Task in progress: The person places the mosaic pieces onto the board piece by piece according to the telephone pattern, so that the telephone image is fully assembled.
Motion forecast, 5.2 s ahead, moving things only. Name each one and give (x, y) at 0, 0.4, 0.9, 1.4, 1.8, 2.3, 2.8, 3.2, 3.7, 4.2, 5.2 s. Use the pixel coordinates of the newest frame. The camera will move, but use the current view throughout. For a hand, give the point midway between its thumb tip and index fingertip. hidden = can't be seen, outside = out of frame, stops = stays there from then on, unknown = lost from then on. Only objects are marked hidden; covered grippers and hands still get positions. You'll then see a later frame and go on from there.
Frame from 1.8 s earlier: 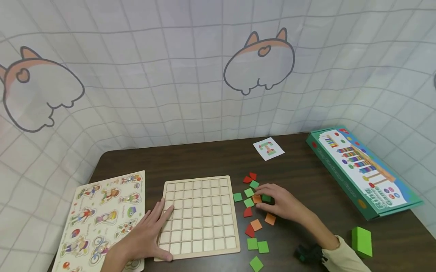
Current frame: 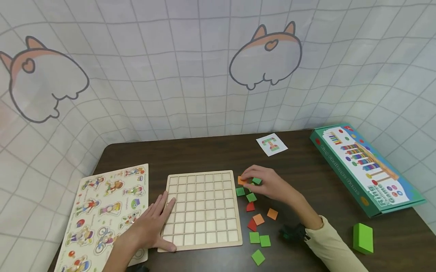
orange square tile: (242, 181) (217, 180) (202, 186) (201, 191) (200, 196) stops
right hand: (242, 183) (218, 182) (203, 186) (200, 191) (199, 195) (200, 195) (230, 202) (264, 199) (262, 210) (252, 224) (248, 224)

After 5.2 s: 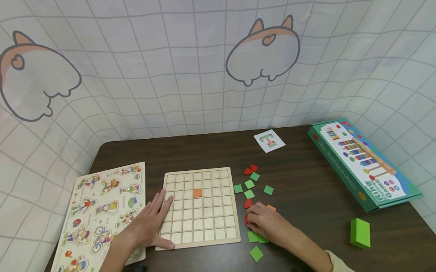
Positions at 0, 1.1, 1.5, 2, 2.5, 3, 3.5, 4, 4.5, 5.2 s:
red quarter-circle tile: (247, 220) (207, 210) stops
right hand: (246, 222) (203, 207) (203, 210) (203, 210) (206, 212) (226, 211) (249, 206) (251, 211) (252, 208) (255, 203)

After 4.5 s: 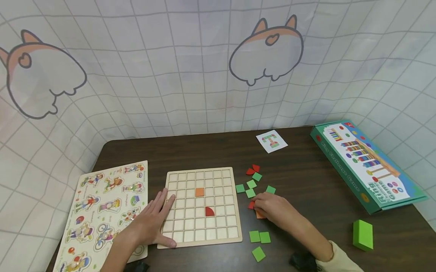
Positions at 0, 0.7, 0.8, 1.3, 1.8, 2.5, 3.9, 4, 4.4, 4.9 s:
red quarter-circle tile: (252, 206) (256, 202) (256, 202) (217, 204) (187, 214) stops
orange square tile: (272, 210) (272, 210) (272, 210) (272, 210) (272, 210) (272, 210) (272, 211) (272, 211) (270, 208) (210, 203)
right hand: (254, 208) (257, 203) (257, 203) (217, 203) (190, 210) (190, 210) (268, 213) (269, 214) (265, 209) (212, 203)

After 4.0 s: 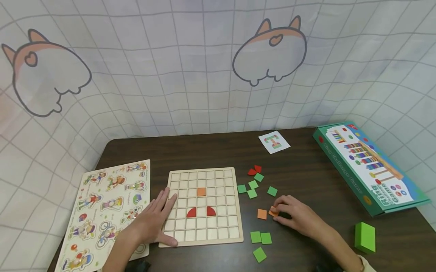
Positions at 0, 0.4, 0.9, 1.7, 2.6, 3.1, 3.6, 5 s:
orange square tile: (273, 212) (272, 208) (212, 203) (200, 202) stops
orange square tile: (262, 214) (262, 214) (262, 214) (262, 214) (262, 214) (261, 214) (258, 210) (200, 212)
right hand: (270, 215) (266, 210) (213, 202) (200, 202) (256, 211) (261, 217) (255, 210) (201, 211)

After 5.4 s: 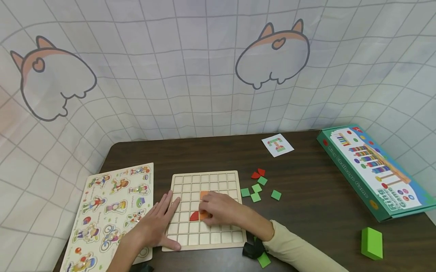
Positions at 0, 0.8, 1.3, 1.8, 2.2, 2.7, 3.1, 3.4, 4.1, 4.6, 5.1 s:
right hand: (204, 213) (204, 215) (216, 216) (261, 192) (267, 185) (270, 186) (270, 191) (271, 193) (272, 195) stops

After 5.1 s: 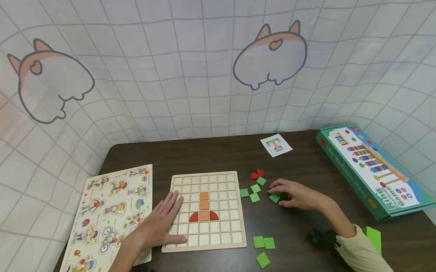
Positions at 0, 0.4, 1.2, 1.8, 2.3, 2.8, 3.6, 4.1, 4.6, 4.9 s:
green square tile: (274, 197) (274, 198) (272, 194) (227, 182) (204, 189) stops
right hand: (271, 197) (271, 197) (269, 193) (226, 184) (204, 189) (203, 188) (239, 186) (259, 185) (264, 189) (264, 189)

